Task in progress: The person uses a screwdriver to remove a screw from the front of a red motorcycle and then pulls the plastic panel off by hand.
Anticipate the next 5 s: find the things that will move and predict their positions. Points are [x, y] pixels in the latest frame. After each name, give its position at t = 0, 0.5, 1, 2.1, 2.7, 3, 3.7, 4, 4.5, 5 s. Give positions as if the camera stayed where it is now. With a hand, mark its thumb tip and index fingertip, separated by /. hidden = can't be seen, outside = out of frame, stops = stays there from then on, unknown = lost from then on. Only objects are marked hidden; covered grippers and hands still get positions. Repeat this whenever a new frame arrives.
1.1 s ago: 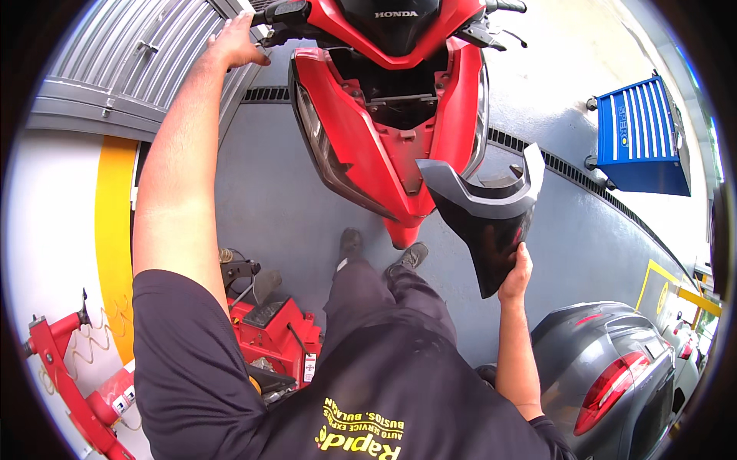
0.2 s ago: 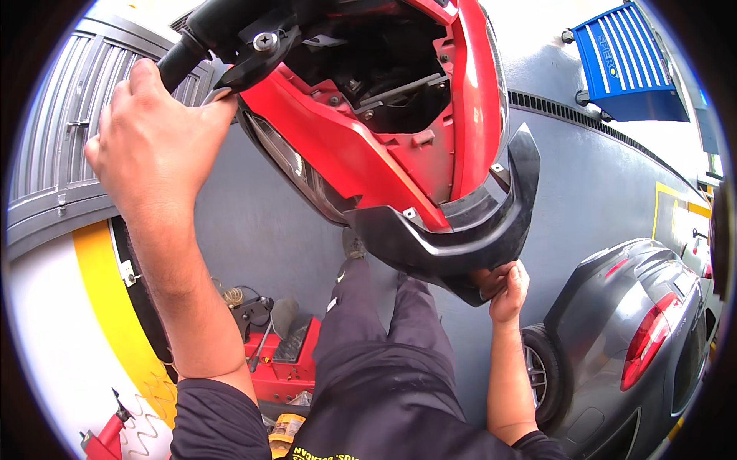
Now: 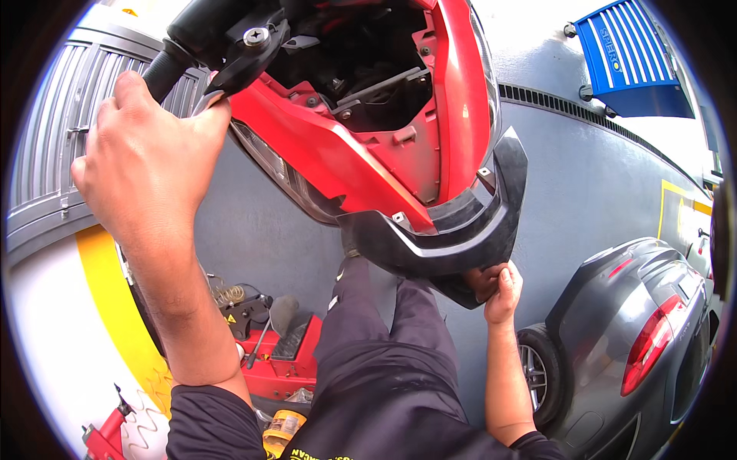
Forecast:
black plastic front panel: [455, 251] [474, 232] [467, 238] [427, 227] [477, 225] [508, 204] [546, 180] [533, 156] [513, 159] [501, 176]
red and black motorcycle handlebar: [276, 9] [291, 2] [272, 22] [334, 12] outside stops
crumpled clear plastic wrapper: hidden hidden hidden hidden hidden hidden [318, 126] [298, 144] [304, 153] [303, 168]
left hand: [201, 96]/[133, 94] [155, 117]/[118, 96] [148, 97]/[123, 80] [170, 71]/[146, 52] [305, 162]/[288, 123] [341, 77]/[345, 67] [314, 114]/[305, 110] [253, 184]/[251, 186] [230, 211]/[232, 208] [207, 238]/[208, 231]
right hand: [504, 269]/[492, 275] [523, 244]/[509, 253] [516, 249]/[501, 259] [479, 252]/[465, 250] [518, 265]/[504, 264] [553, 232]/[537, 230] [584, 203]/[571, 207] [573, 181]/[561, 184] [559, 185]/[539, 177] [545, 211]/[529, 204]

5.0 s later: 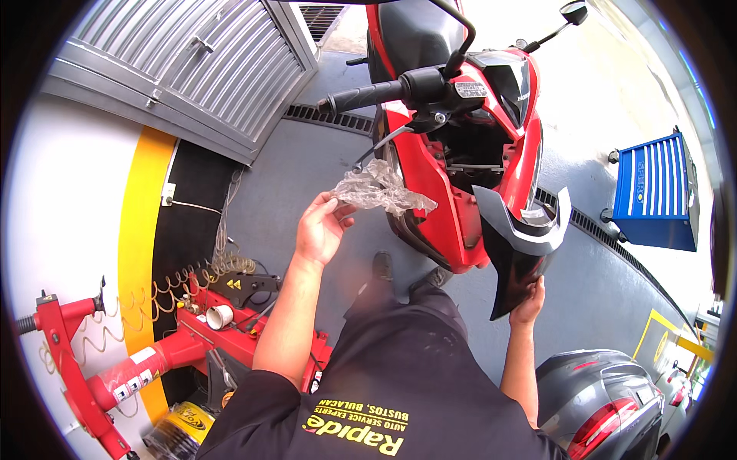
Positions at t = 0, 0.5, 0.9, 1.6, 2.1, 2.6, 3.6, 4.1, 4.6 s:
black plastic front panel: [521, 248] [523, 267] [499, 260] [485, 257] [481, 260] [465, 268] [472, 285] [462, 286] [472, 284]
red and black motorcycle handlebar: [484, 90] [484, 90] [485, 94] [466, 98] [460, 112] [364, 89] [448, 83] [447, 68] [406, 53]
crumpled clear plastic wrapper: [380, 190] [229, 236] [248, 216] [283, 183] [283, 183] [283, 183] [283, 183] [283, 183] hidden
left hand: [332, 200]/[335, 195] [208, 233]/[192, 241] [379, 90]/[369, 81] [350, 58]/[324, 74] [347, 45]/[322, 48] [362, 42]/[336, 56] [363, 55]/[331, 63] [377, 67]/[327, 81] [336, 58]/[296, 76]
right hand: [541, 279]/[532, 273] [541, 299]/[531, 294] [526, 289]/[514, 288] [520, 272]/[507, 277] [518, 278]/[505, 280] [503, 288]/[489, 288] [502, 309]/[489, 307] [496, 309]/[484, 312] [506, 292]/[492, 299]

